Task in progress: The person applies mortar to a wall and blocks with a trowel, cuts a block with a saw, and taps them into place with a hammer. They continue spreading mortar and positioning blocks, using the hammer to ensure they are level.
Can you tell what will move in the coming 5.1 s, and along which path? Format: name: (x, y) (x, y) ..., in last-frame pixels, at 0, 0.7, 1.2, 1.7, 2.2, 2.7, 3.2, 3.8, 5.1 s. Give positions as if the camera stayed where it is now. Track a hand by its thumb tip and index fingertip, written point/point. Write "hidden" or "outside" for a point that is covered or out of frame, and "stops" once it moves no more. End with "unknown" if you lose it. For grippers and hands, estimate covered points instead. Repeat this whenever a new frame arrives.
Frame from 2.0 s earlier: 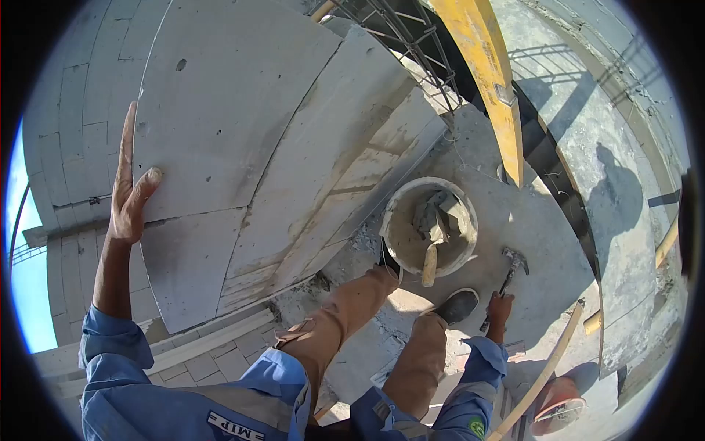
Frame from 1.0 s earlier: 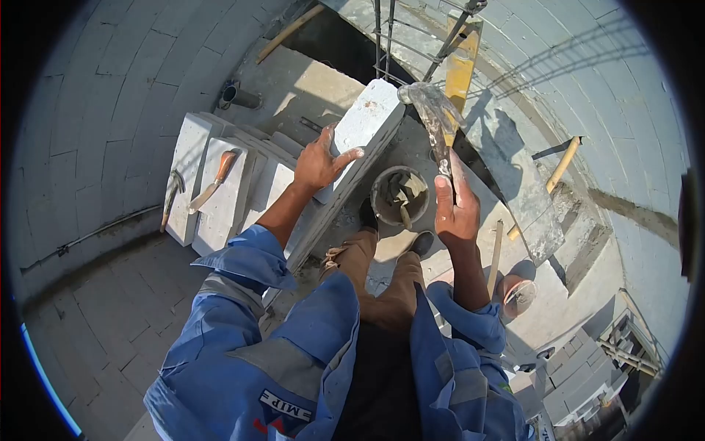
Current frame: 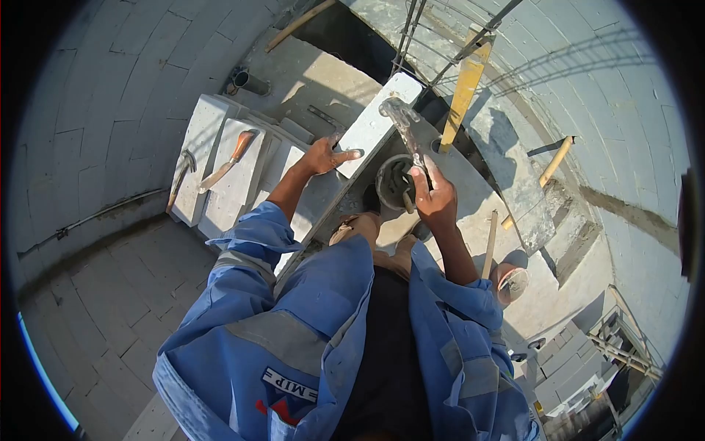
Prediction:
mortar-stained claw hammer with dark handle: (411, 143) (407, 175) (440, 125) (399, 133) (406, 139) (395, 138) (394, 136) (380, 160) (407, 151)
left hand: (357, 152)/(339, 133) (345, 165)/(338, 153) (383, 139)/(355, 137) (381, 136)/(352, 135) (379, 132)/(347, 122) (333, 120)/(335, 111) (352, 169)/(337, 155) (352, 168)/(337, 147) (373, 118)/(350, 113)
right hand: (416, 170)/(423, 159) (405, 199)/(410, 194) (433, 154)/(433, 159) (397, 159)/(405, 149) (407, 169)/(413, 162) (395, 160)/(401, 159) (400, 160)/(407, 164) (388, 180)/(396, 180) (410, 147)/(400, 148)

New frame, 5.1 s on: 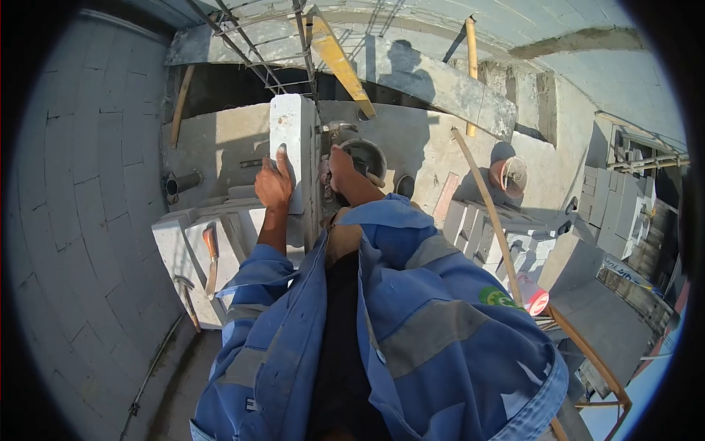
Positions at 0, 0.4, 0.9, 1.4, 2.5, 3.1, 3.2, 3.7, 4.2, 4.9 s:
mortar-stained claw hammer with dark handle: (334, 149) (334, 173) (345, 157) (326, 168) (325, 175) (326, 172) (323, 173) (318, 190) (317, 174) (354, 181)
left hand: (283, 151)/(264, 158) (282, 152)/(266, 160) (270, 156)/(262, 156) (264, 158)/(247, 152) (276, 175)/(276, 182) (283, 204)/(267, 194) (292, 212)/(272, 199) (291, 211)/(271, 200) (298, 195)/(266, 178) (286, 193)/(273, 185)
right hand: (334, 143)/(326, 152) (333, 166)/(326, 176) (353, 178)/(360, 174) (334, 185)/(345, 175) (335, 192)/(346, 186) (332, 191)/(345, 183) (330, 190)/(344, 181) (331, 207)/(342, 199) (326, 193)/(341, 186) (364, 197)/(373, 193)

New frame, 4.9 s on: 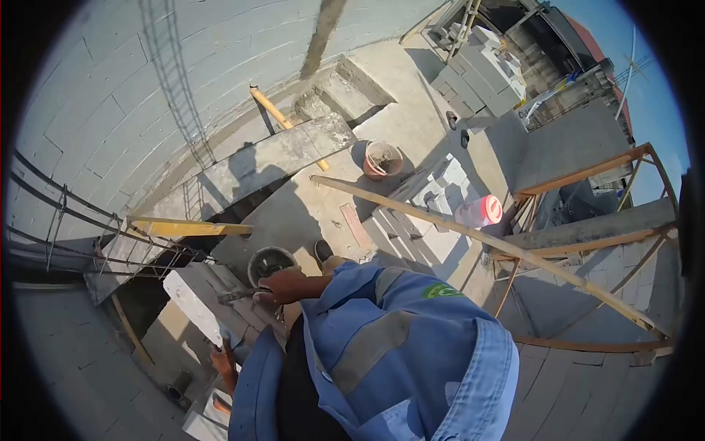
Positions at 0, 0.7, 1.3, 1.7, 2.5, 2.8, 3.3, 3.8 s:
mortar-stained claw hammer with dark handle: (247, 293) (396, 258) (438, 249) (441, 244) hidden hidden hidden hidden
left hand: (225, 336)/(217, 338) (212, 372)/(195, 375) (288, 278)/(263, 281) (249, 241)/(227, 235) (300, 328)/(273, 332) (329, 374)/(311, 385) (303, 392)/(289, 403) (275, 386)/(273, 395)
right hand: (258, 298)/(267, 288) (395, 272)/(395, 273) (432, 240)/(431, 244) (419, 233)/(416, 238) (381, 258)/(380, 252) (370, 259)/(368, 254) (308, 286)/(308, 278) (306, 259)/(310, 253)

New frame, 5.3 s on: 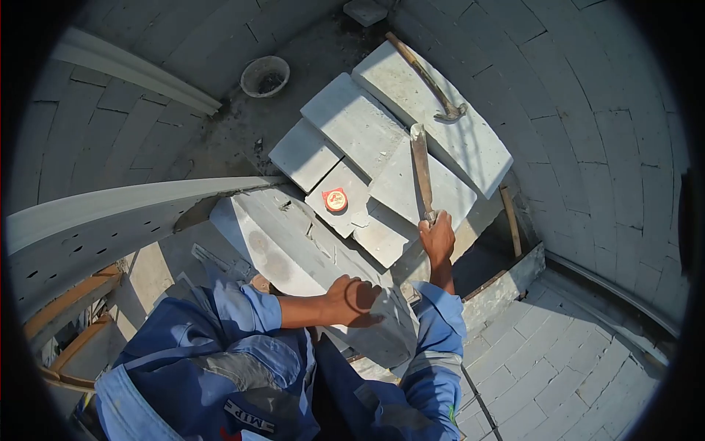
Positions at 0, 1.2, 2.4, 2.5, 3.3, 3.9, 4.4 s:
machete with orange-brown handle: (423, 187) (481, 226) (464, 155) (464, 155) (465, 154) (466, 153) (473, 138)
short cut piece of white concrete block: (424, 189) (456, 155) (464, 141) (465, 141) (466, 142) (467, 142) (457, 140)
left hand: (380, 319)/(375, 292) (438, 186)/(425, 142) (461, 176)/(436, 140) (462, 176)/(437, 140) (463, 177)/(438, 145) (466, 176)/(442, 142) (456, 169)/(432, 131)
right hand: (424, 223)/(436, 216) (452, 271)/(454, 277) (465, 201)/(474, 197) (467, 201)/(475, 198) (469, 201)/(478, 198) (472, 198)/(479, 198) (477, 187)/(484, 186)

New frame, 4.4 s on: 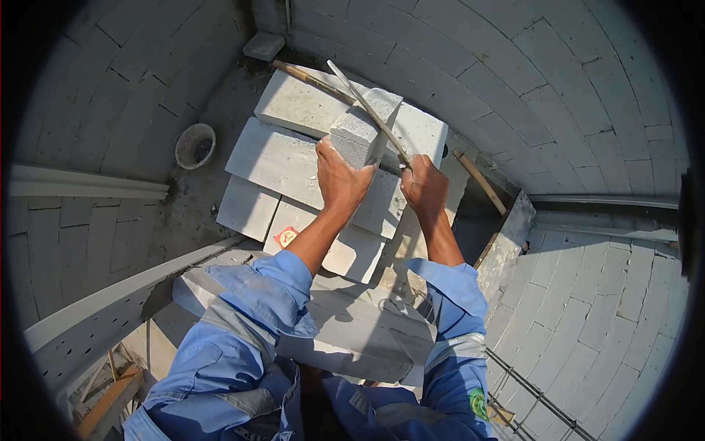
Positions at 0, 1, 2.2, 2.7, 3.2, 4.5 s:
machete with orange-brown handle: (382, 125) (372, 116) (388, 107) (378, 109) (394, 177) (404, 184)
short cut piece of white concrete block: (365, 135) (351, 132) (344, 138) (361, 157) (376, 175) (365, 193)
left hand: (371, 165)/(331, 139) (364, 148)/(319, 134) (356, 157)/(313, 147) unknown
right hand: (406, 172)/(412, 167) (402, 149)/(406, 143) (406, 145)/(410, 142) (409, 147)/(413, 144) (441, 202)/(451, 198) (432, 191)/(431, 185)

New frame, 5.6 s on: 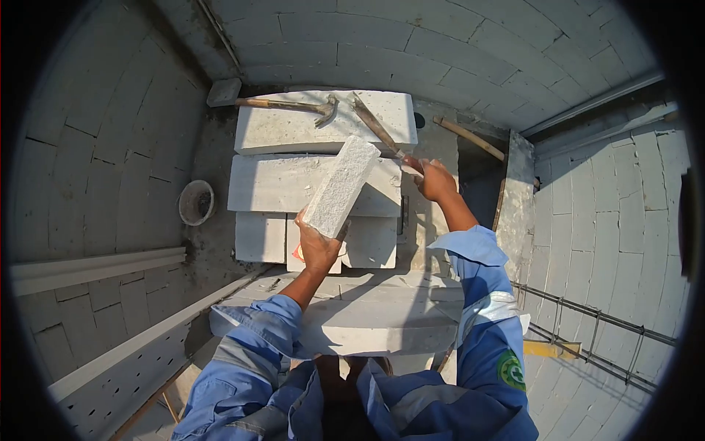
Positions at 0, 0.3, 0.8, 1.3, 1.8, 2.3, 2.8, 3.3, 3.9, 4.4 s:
machete with orange-brown handle: (388, 140) (397, 145) (388, 136) (377, 122) (382, 126) stops
trowel with wooden handle: hidden hidden hidden hidden hidden (407, 345) (391, 332) stops
left hand: (349, 224)/(310, 205) (344, 233)/(308, 208) (330, 335)/(316, 302) (329, 334)/(314, 309) (326, 331)/(316, 311) (326, 323)/(316, 310) (243, 298)/(248, 281) (268, 309)/(262, 288) (304, 318)/(287, 312) (313, 319)/(300, 309)
right hand: (414, 179)/(423, 166) (444, 199)/(454, 186) (413, 179)/(421, 159) (395, 137)/(399, 132) (556, 240)/(566, 216) (411, 367)/(410, 369) (382, 333)/(389, 333) (372, 341)/(375, 340) (372, 336)/(381, 332) (377, 344)/(385, 335)

